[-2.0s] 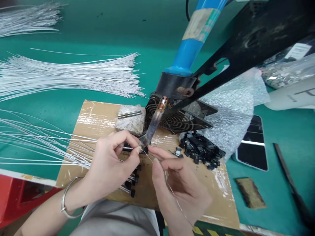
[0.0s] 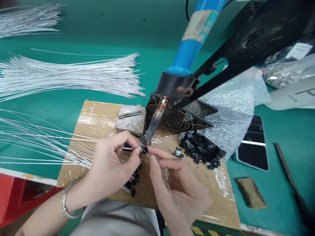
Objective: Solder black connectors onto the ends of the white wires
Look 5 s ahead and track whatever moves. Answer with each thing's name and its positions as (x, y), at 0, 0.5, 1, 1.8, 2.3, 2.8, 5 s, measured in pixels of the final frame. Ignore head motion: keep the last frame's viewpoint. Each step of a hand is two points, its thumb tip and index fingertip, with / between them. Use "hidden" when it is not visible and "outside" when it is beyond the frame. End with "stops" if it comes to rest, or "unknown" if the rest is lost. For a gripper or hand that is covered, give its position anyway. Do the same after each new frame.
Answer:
silver solder wire: (171, 191) (170, 191) (171, 191) (170, 191) (199, 192) hidden (174, 231)
white wire pair with black connector: (81, 138) (81, 138) (81, 138) (80, 138) (80, 146) (80, 152) hidden
left hand: (135, 148)/(138, 154) (134, 149)/(138, 155) (134, 150)/(137, 156) (134, 149)/(137, 155) (127, 159)/(129, 165) (94, 96)/(100, 98) (85, 155)/(100, 155)
right hand: (152, 159)/(153, 168) (151, 159)/(152, 168) (151, 160)/(152, 167) (149, 161)/(150, 169) (184, 160)/(187, 168) unknown

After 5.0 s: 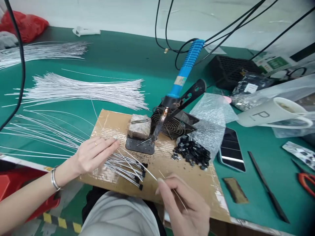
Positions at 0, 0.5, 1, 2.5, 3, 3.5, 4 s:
silver solder wire: (178, 197) (168, 193) (169, 197) (170, 179) (165, 177) (174, 180) (168, 174)
pair of white wires: (121, 148) (127, 144) (125, 144) (106, 143) (107, 143) stops
right hand: (158, 178)/(159, 198) (148, 178)/(149, 194) (150, 181)/(151, 200) (158, 161)/(148, 171) (150, 163)/(149, 173) (157, 161)/(149, 161) (152, 162)/(147, 161)

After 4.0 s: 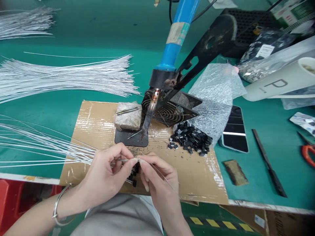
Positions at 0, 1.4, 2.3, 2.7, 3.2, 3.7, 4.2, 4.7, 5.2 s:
silver solder wire: (161, 174) (167, 174) (162, 173) (164, 173) (166, 173) (173, 176) (193, 173) (190, 176) (193, 174)
small black connector: hidden hidden hidden hidden hidden hidden (170, 147) (168, 150) (163, 154)
left hand: (134, 158)/(130, 167) (132, 158)/(132, 167) (133, 155)/(131, 164) (133, 157)/(132, 165) (133, 157)/(132, 166) (133, 157)/(133, 165) (133, 153)/(134, 159) (133, 154)/(134, 159) (132, 153)/(130, 160)
right hand: (142, 161)/(137, 160) (144, 159)/(139, 162) (142, 159)/(137, 158) (143, 159)/(139, 164) (145, 159)/(141, 165) (144, 159)/(141, 162) (180, 149)/(167, 147) (171, 148)/(170, 149) (163, 152)/(165, 153)

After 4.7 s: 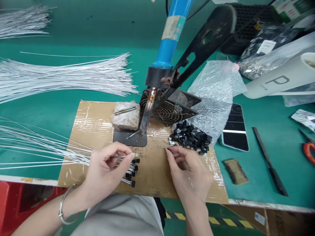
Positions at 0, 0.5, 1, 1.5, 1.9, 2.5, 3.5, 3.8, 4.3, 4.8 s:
silver solder wire: (189, 176) (192, 174) (170, 168) (170, 171) (170, 175) (171, 173) stops
pair of white wires: (84, 146) (83, 146) (84, 143) (86, 142) (85, 142) (85, 140) (85, 136) stops
small black connector: (167, 149) (162, 154) (142, 154) (140, 154) (141, 152) (142, 142) (142, 139) stops
left hand: (131, 154)/(132, 160) (130, 153)/(129, 160) (133, 152)/(133, 160) (134, 152)/(134, 159) (134, 151)/(134, 157) (133, 142)/(134, 147) (135, 138)/(135, 142) (135, 139)/(136, 142) stops
right hand: (170, 148)/(169, 148) (162, 152)/(164, 153) (143, 148)/(143, 152) (141, 149)/(141, 153) (156, 149)/(143, 145) (157, 150)/(155, 160) (151, 146)/(153, 158) stops

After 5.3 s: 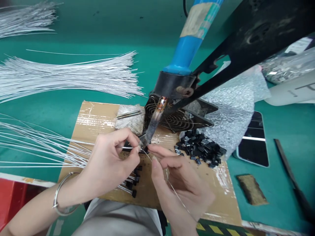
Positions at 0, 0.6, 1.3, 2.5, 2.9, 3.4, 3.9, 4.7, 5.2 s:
right hand: (154, 158)/(156, 171) (152, 159)/(155, 171) (152, 159)/(154, 170) (149, 159)/(152, 168) (149, 160)/(151, 168) (148, 160)/(150, 167) (148, 161)/(149, 166) (148, 158)/(149, 162) (148, 158)/(149, 162)

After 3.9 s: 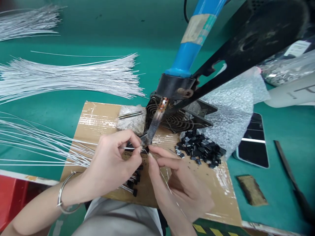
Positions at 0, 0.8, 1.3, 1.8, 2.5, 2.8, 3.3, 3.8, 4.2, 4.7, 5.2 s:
silver solder wire: (170, 190) (169, 190) (169, 190) (169, 189) (169, 189) (191, 190) (179, 191) (175, 189) (174, 189) (175, 190) (202, 188)
small black connector: (146, 150) (146, 150) (146, 150) (146, 150) (146, 151) (146, 150) (146, 151) (146, 150) (146, 151) (146, 151) (138, 156)
left hand: (136, 150)/(138, 154) (136, 151)/(138, 156) (137, 150)/(138, 154) (136, 151)/(137, 155) (136, 150)/(137, 155) (134, 151)/(136, 155) (133, 152)/(137, 156) (134, 151)/(138, 156) (134, 152)/(138, 157) (134, 152)/(138, 156) (128, 156)/(130, 160)
right hand: (149, 160)/(150, 164) (149, 158)/(150, 161) (149, 157)/(150, 160) (147, 159)/(149, 162) (148, 157)/(150, 161) (176, 156)/(168, 155) (161, 160)/(161, 170) (156, 158)/(158, 170) (158, 158)/(158, 170) (157, 159)/(157, 171) (188, 157)/(189, 165)

